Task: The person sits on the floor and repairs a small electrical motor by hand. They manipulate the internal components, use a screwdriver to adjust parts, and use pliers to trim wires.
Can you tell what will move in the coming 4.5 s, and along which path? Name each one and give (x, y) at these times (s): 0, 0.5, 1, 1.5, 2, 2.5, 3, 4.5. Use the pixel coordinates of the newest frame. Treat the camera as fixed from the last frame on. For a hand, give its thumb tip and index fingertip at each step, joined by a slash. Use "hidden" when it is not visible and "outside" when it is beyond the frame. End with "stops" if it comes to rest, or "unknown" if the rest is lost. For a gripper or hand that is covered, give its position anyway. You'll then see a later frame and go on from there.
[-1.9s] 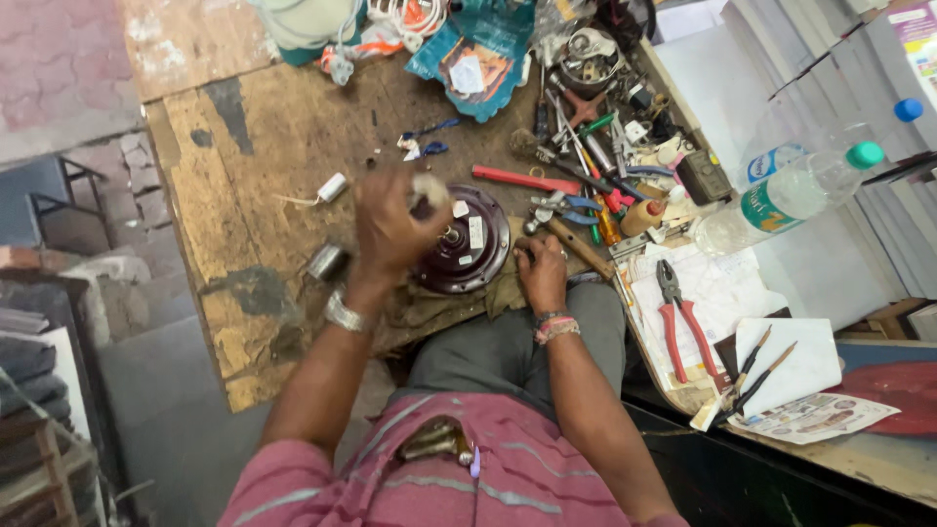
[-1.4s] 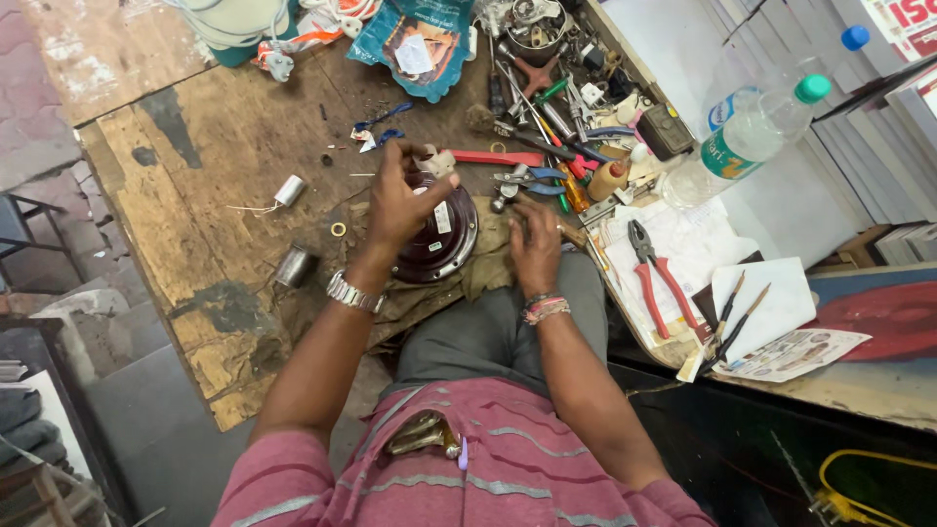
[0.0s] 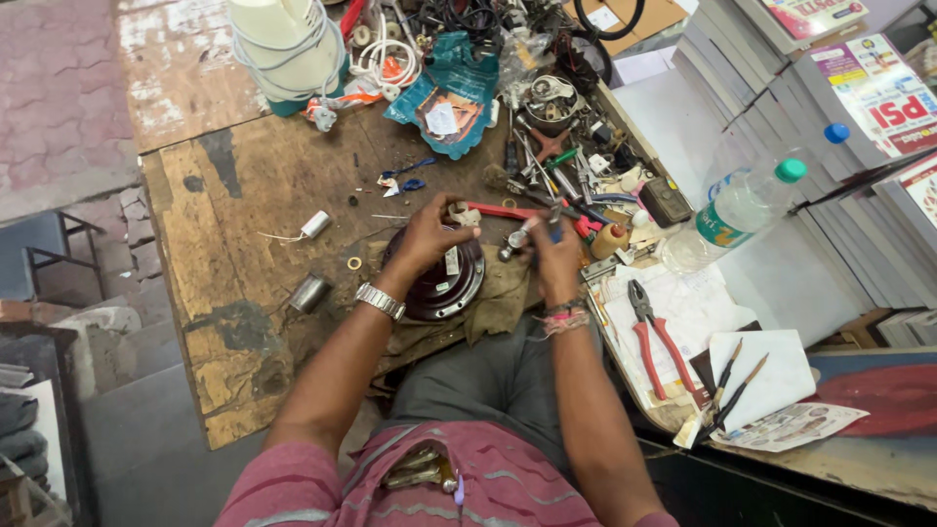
small beige plastic connector block: (466, 217) (461, 213) (461, 209) (462, 208) (454, 212) stops
blue-handled wire cutter: (555, 224) (527, 252) (530, 255) (532, 231) (540, 228) (535, 228) (542, 226) (555, 231)
left hand: (479, 231)/(465, 198) (464, 209)/(461, 210) (464, 205)/(461, 210) (463, 205)/(461, 208) (457, 209)/(453, 207) stops
right hand: (532, 218)/(536, 216) (497, 251)/(500, 235) (494, 258)/(499, 239) (508, 217)/(514, 205) (499, 231)/(502, 218) (490, 241)/(494, 214) (492, 254)/(503, 213) (514, 251)/(517, 219)

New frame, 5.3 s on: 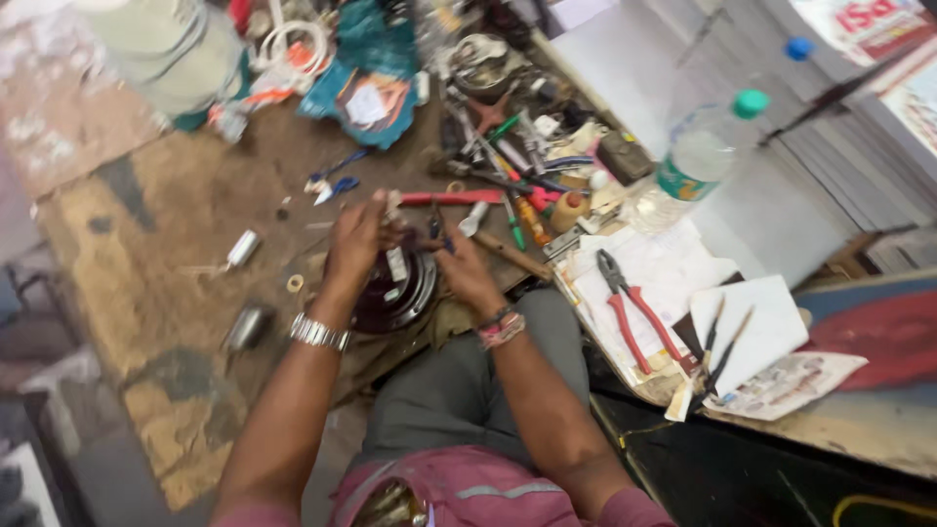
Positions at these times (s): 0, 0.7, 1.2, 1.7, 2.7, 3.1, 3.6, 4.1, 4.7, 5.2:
small beige plastic connector block: (392, 203) (395, 204) (404, 213) stops
left hand: (377, 195)/(394, 219) (379, 198)/(400, 201) (406, 229)/(400, 193) (411, 240)/(398, 193) (407, 239)/(398, 191) (410, 242)/(400, 191) (409, 245)/(398, 196) (409, 243)/(398, 197) (411, 239)/(398, 201) (411, 236)/(397, 201)
right hand: (431, 250)/(435, 209) (439, 256)/(432, 202) (439, 255)/(428, 206) (448, 245)/(437, 199) (443, 250)/(433, 203) (448, 250)/(431, 205) (433, 247)/(433, 219) (424, 254)/(430, 222) (422, 249)/(432, 228) (423, 247)/(433, 229)

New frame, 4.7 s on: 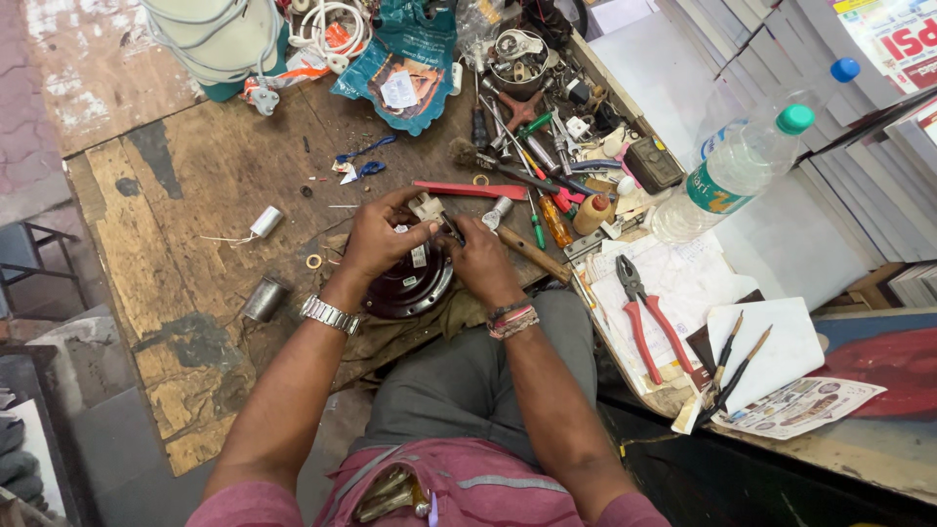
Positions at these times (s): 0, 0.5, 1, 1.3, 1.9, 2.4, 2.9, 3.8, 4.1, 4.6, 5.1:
right hand: (442, 240)/(454, 220) (443, 238)/(455, 221) (456, 238)/(456, 201) (464, 239)/(457, 196) (462, 241)/(458, 200) (465, 243)/(458, 202) (444, 241)/(456, 220) (451, 239)/(458, 214) (446, 243)/(451, 217) (433, 244)/(452, 234) (451, 244)/(455, 219)

